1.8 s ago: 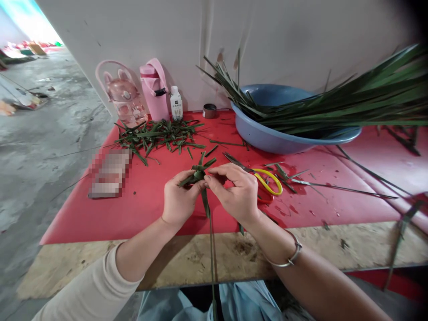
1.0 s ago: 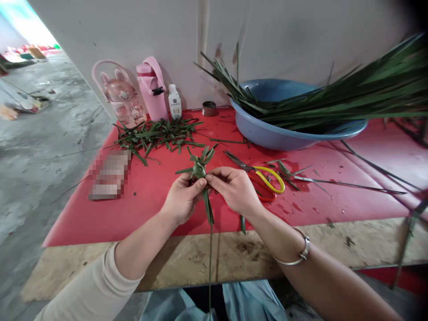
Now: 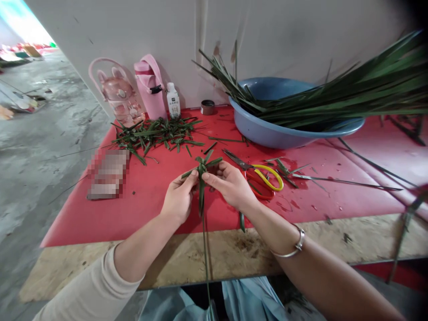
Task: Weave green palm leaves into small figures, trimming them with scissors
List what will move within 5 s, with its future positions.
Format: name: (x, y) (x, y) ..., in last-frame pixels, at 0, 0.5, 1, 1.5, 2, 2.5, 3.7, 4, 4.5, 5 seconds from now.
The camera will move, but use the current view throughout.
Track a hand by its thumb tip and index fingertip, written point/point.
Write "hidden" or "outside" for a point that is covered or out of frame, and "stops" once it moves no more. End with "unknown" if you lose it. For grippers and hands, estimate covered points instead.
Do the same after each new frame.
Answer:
woven palm leaf figure: (202, 169) (200, 174) (197, 171) (204, 176) (198, 170) (195, 170) (169, 155) (170, 156) (164, 155) (178, 158)
scissors with yellow and red handles: (254, 169) (254, 169) (254, 169) (254, 169) (254, 169) (254, 169) (254, 169) (254, 169) (256, 185) (212, 178)
left hand: (197, 171)/(199, 171) (194, 169)/(196, 176) (192, 167)/(195, 172) (202, 174)/(204, 175) (189, 167)/(189, 159) (184, 162)/(183, 163) (169, 155)/(162, 151) (168, 155)/(163, 152) (162, 154)/(159, 154) (175, 159)/(172, 159)
right hand: (203, 176)/(204, 172) (203, 184)/(202, 180) (208, 187)/(200, 172) (209, 171)/(207, 170) (205, 179)/(208, 171) (204, 179)/(204, 170) (268, 147)/(278, 125) (257, 192)/(251, 187) (254, 194)/(254, 179) (196, 188)/(206, 167)

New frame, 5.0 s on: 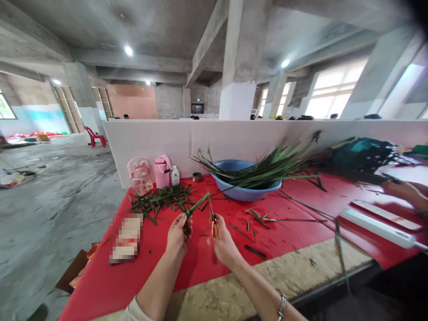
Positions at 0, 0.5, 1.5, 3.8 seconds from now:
woven palm leaf figure: (188, 214) (192, 214) (198, 217) hidden
scissors with yellow and red handles: (213, 222) (214, 220) (243, 228) (236, 216)
clear pink flip-lid water bottle: (141, 177) (141, 177) (141, 177) (128, 146)
left hand: (187, 215)/(183, 215) (192, 215)/(187, 215) (198, 219)/(191, 209) (133, 151)/(128, 150)
right hand: (205, 231)/(209, 216) (208, 214)/(208, 213) (237, 213)/(230, 214) (224, 226)/(221, 215)

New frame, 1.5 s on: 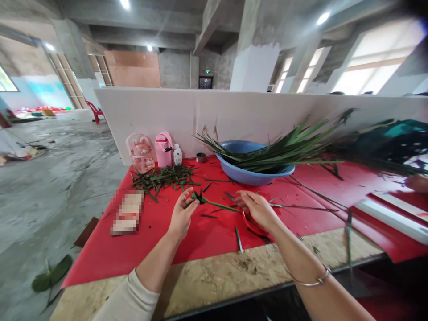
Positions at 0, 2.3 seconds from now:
scissors with yellow and red handles: (246, 212) (241, 200)
clear pink flip-lid water bottle: (142, 154) (122, 116)
left hand: (199, 201)/(192, 190) (128, 124)/(123, 123)
right hand: (242, 197)/(234, 197) (226, 209)/(224, 198)

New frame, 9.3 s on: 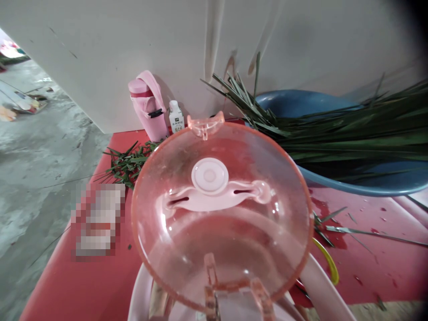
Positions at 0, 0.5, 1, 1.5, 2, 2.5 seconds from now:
clear pink flip-lid water bottle: hidden hidden (197, 229) (194, 242) (188, 261) (196, 245)

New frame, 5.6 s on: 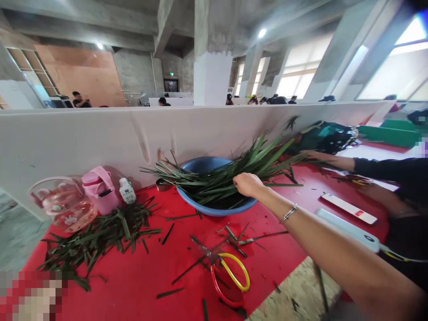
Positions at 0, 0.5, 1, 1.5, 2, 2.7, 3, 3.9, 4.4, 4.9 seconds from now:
long green palm leaf: hidden hidden (198, 183) (151, 239) (154, 253) (158, 260) (157, 271) (141, 287) (156, 284) (155, 284)
right hand: (241, 185)/(237, 186) (237, 179)/(236, 178) (204, 194)/(193, 190) (171, 252)/(171, 239) (152, 280)/(157, 271) (157, 278)/(163, 287) (150, 294)/(155, 302) (148, 311)/(160, 320) (154, 295)/(155, 301) (160, 296)/(164, 305)

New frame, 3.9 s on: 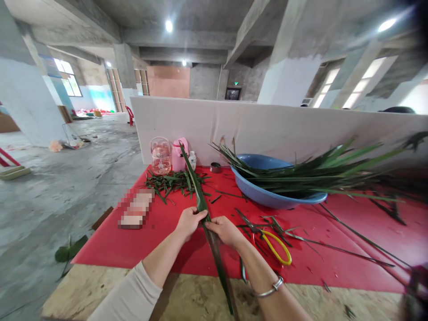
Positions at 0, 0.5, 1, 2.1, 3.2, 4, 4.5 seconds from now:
long green palm leaf: (203, 210) (212, 214) (210, 215) (209, 213) (203, 203) (208, 227) (217, 232)
left hand: (209, 210)/(206, 214) (211, 214)/(210, 215) (207, 221)/(207, 222) (211, 216)/(209, 216) (210, 215)/(208, 215) (196, 196)/(195, 195) (185, 175)/(185, 174)
right hand: (205, 224)/(211, 234) (210, 219)/(209, 224) (212, 223)/(215, 229) (213, 222)/(215, 228) (211, 216)/(209, 219) (253, 298)/(255, 306) outside

